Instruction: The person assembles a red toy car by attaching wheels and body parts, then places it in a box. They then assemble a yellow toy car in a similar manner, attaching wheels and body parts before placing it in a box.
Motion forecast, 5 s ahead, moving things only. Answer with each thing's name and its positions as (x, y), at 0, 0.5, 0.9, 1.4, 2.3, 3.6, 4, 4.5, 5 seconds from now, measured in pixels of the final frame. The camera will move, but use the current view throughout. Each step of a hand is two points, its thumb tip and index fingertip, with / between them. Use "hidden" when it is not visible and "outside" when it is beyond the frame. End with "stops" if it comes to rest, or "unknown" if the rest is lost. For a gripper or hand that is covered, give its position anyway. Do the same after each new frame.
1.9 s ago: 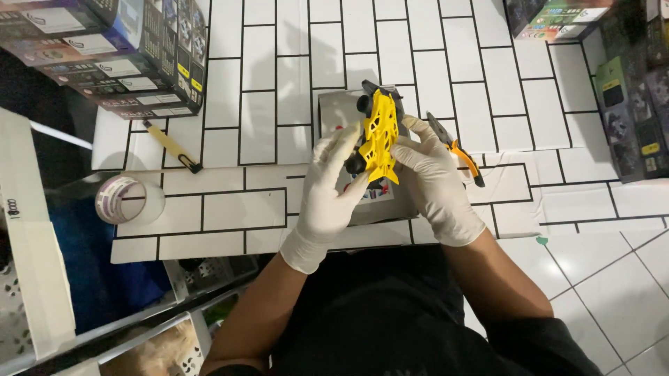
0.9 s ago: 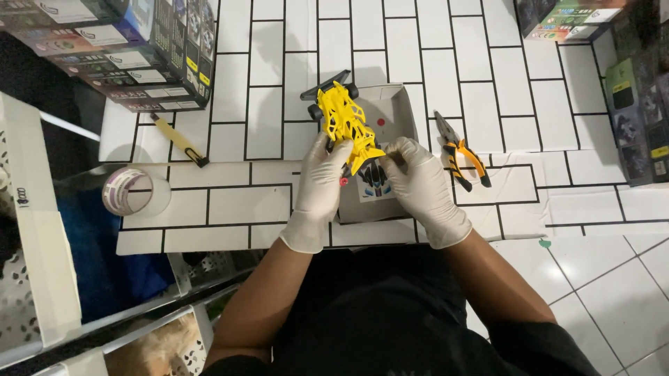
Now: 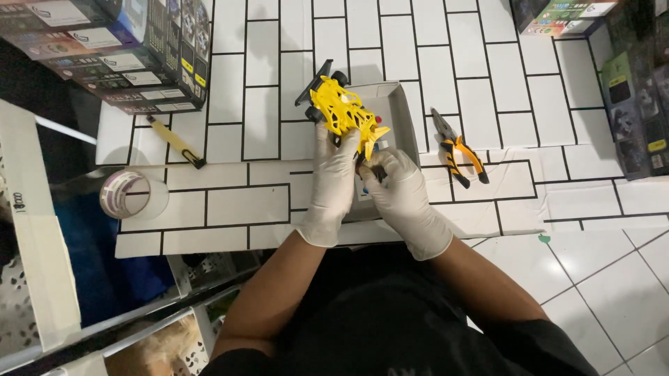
yellow toy car body shell: (341, 110) (329, 113) (336, 115) (338, 116) (346, 117) (344, 123) (353, 116) (355, 128) (355, 119)
black toy car chassis: (338, 117) (327, 119) (334, 123) (336, 122) (341, 127) (342, 132) (347, 130) (348, 140) (348, 131)
yellow rear wing piece: (374, 139) (366, 132) (374, 138) (377, 140) (365, 158) (368, 151) (380, 158) (375, 166) (379, 169)
black toy wheel: (314, 114) (303, 125) (310, 123) (311, 123) (320, 113) (322, 117) (326, 111) (330, 122) (329, 117)
black toy wheel: (340, 78) (319, 90) (333, 90) (334, 91) (354, 99) hidden (361, 99) (363, 96) (365, 93)
left hand: (362, 124)/(339, 104) (355, 119)/(331, 105) (358, 123)/(334, 108) (363, 126)/(338, 112) (364, 121)/(343, 112) (365, 128)/(335, 123) (376, 128)/(345, 107) (376, 138)/(358, 128) (370, 141)/(342, 102)
right hand: (365, 168)/(373, 167) (371, 170)/(372, 162) (378, 156)/(385, 149) (382, 152)/(384, 149) (367, 170)/(370, 153) (372, 150)/(372, 148) (371, 167)/(389, 150) (374, 160)/(387, 162) (370, 174)/(377, 158)

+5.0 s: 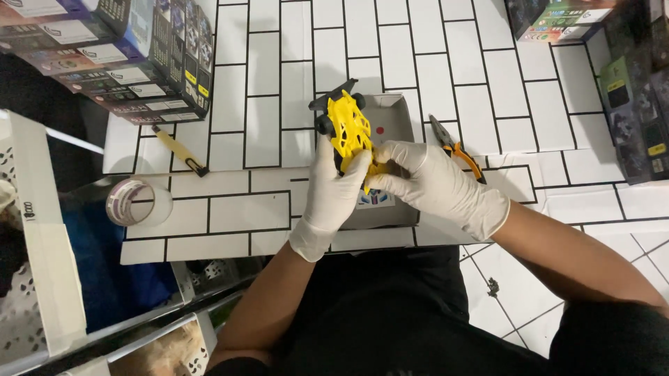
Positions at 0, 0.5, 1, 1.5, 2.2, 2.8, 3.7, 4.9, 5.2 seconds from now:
yellow toy car body shell: (349, 126) (354, 131) (364, 131) (360, 129) (340, 128) (361, 151) (378, 137) stops
black toy car chassis: (343, 138) (347, 140) (361, 133) (357, 129) (332, 132) (356, 146) (368, 174) (365, 169) (359, 160)
yellow rear wing piece: (373, 174) (378, 177) (382, 182) (379, 187) (394, 160) hidden hidden hidden hidden
black toy wheel: (324, 124) (328, 137) (330, 127) (331, 122) (311, 115) (334, 131) (346, 153) (348, 221) (359, 208)
black toy wheel: (359, 100) (363, 103) (382, 103) (375, 107) (347, 106) (367, 117) (391, 151) hidden hidden
left hand: (364, 147)/(337, 110) (372, 158)/(337, 120) (378, 168)/(358, 120) (382, 157)/(354, 122) (364, 141)/(336, 119) (348, 139)/(344, 125) (373, 173)/(371, 152) (353, 175)/(348, 154) (356, 209)/(351, 213)
right hand: (364, 180)/(371, 164) (366, 188)/(375, 175) (378, 197)/(395, 186) (380, 191)/(387, 179) (398, 171)/(391, 154) (361, 190)/(377, 141) (386, 147)/(382, 155) (420, 150)/(410, 146) (407, 157)/(403, 155)

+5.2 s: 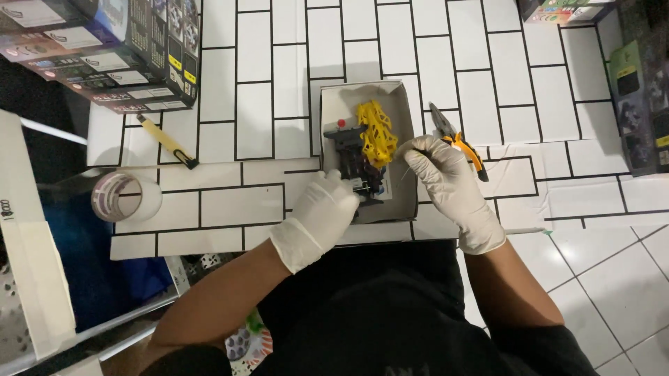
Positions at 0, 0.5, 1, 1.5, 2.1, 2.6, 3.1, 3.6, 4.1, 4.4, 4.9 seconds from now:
black toy wheel: (354, 203) (377, 179) (381, 172) (332, 105) (358, 124) (354, 136) (281, 104) (343, 120) (355, 127) (353, 129) (338, 109)
black toy wheel: hidden (405, 180) (408, 177) (377, 101) (349, 99) stops
left hand: (351, 202)/(346, 207) (376, 187)/(372, 172) (393, 176)/(389, 164) (352, 109)/(348, 95) (362, 121)/(363, 113) (370, 140)/(369, 108) (308, 115)/(306, 98) (346, 126)/(342, 108) (357, 136)/(350, 124) (357, 133)/(354, 125) (337, 124)/(335, 117)
right hand: (404, 151)/(399, 148) (374, 187)/(379, 170) (387, 172)/(384, 167) (363, 108)/(359, 97) (354, 132)/(365, 105) (352, 137)/(348, 143) (376, 133)/(368, 141) (371, 121)/(365, 98) (351, 137)/(358, 120) (349, 137)/(354, 122) (373, 122)/(366, 103)

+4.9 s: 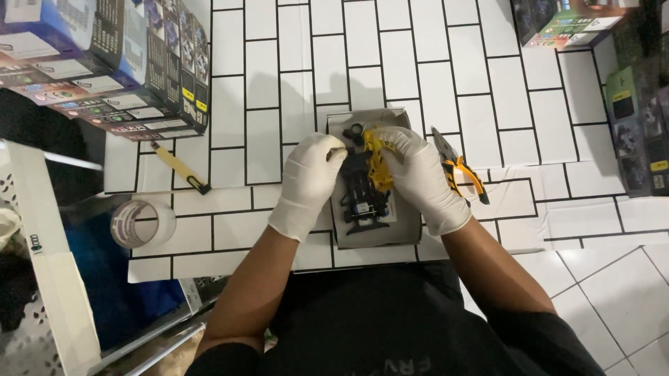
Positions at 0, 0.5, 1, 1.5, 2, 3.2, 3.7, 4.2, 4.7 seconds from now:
black toy car chassis: (361, 192) (360, 197) (372, 192) (363, 192) (355, 197) (336, 189) (342, 195) (348, 192) (330, 182)
black toy wheel with axle: (383, 209) (382, 213) (395, 207) (387, 214) hidden (352, 215) (354, 224) (366, 217) (351, 204)
left hand: (345, 153)/(343, 146) (340, 171)/(340, 166) (359, 169)/(345, 134) (357, 172)/(355, 152) (352, 176)/(353, 154) (330, 165)/(336, 148) (343, 173)/(341, 152) (338, 175)/(344, 155) (317, 166)/(323, 148)
right hand: (380, 153)/(373, 135) (370, 159)/(372, 152) (387, 143)/(386, 139) (388, 140)/(386, 130) (361, 172)/(365, 166) (366, 171)/(364, 163) (356, 173)/(355, 173) (348, 185)/(349, 179) (368, 171)/(366, 166)

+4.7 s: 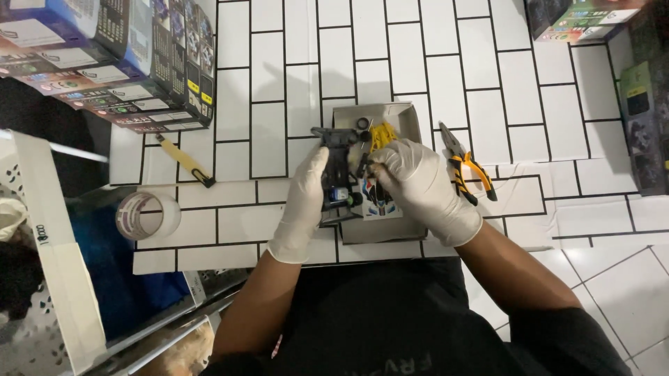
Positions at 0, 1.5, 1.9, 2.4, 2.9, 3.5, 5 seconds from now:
black toy car chassis: (336, 175) (352, 153) (347, 154) (347, 154) (347, 154) (347, 154) (350, 175)
black toy wheel with axle: (356, 198) (405, 177) (398, 189) hidden hidden (403, 184) (383, 199)
left hand: (323, 159)/(328, 141) (359, 173)/(335, 139) (397, 198)/(403, 176) (395, 191)/(404, 170) (402, 194)/(399, 170) (403, 198)/(401, 175) (348, 142)/(348, 145)
right hand: (374, 165)/(373, 160) (408, 171)/(395, 165) (388, 191)/(390, 177) (391, 182)/(392, 177) (394, 189)/(393, 181) (408, 186)/(396, 176) (408, 188)/(402, 179)

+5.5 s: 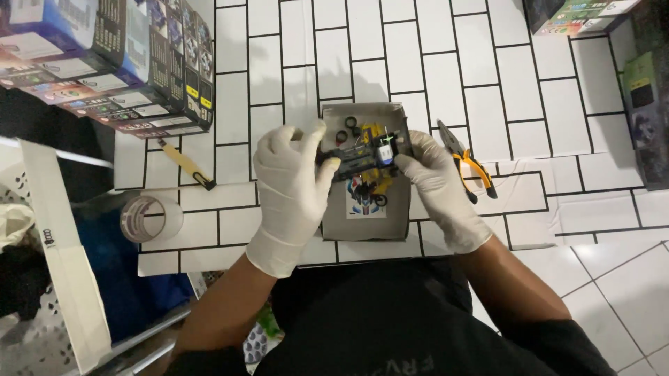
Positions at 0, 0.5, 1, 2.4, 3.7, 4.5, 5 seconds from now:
black toy car chassis: (359, 159) (364, 187) (352, 192) (337, 225) (341, 206) (335, 202) (333, 217)
left hand: (334, 160)/(325, 130) (380, 175)/(364, 145) (365, 178)/(352, 154) (362, 212)/(363, 183) (351, 206)/(343, 164) (339, 198)/(323, 173) (373, 165)/(372, 154)
right hand: (393, 161)/(392, 143) (382, 170)/(389, 142) (390, 174)/(386, 165) (357, 186)/(354, 191) (348, 183)/(344, 182) (380, 179)/(363, 159) (367, 173)/(369, 155)

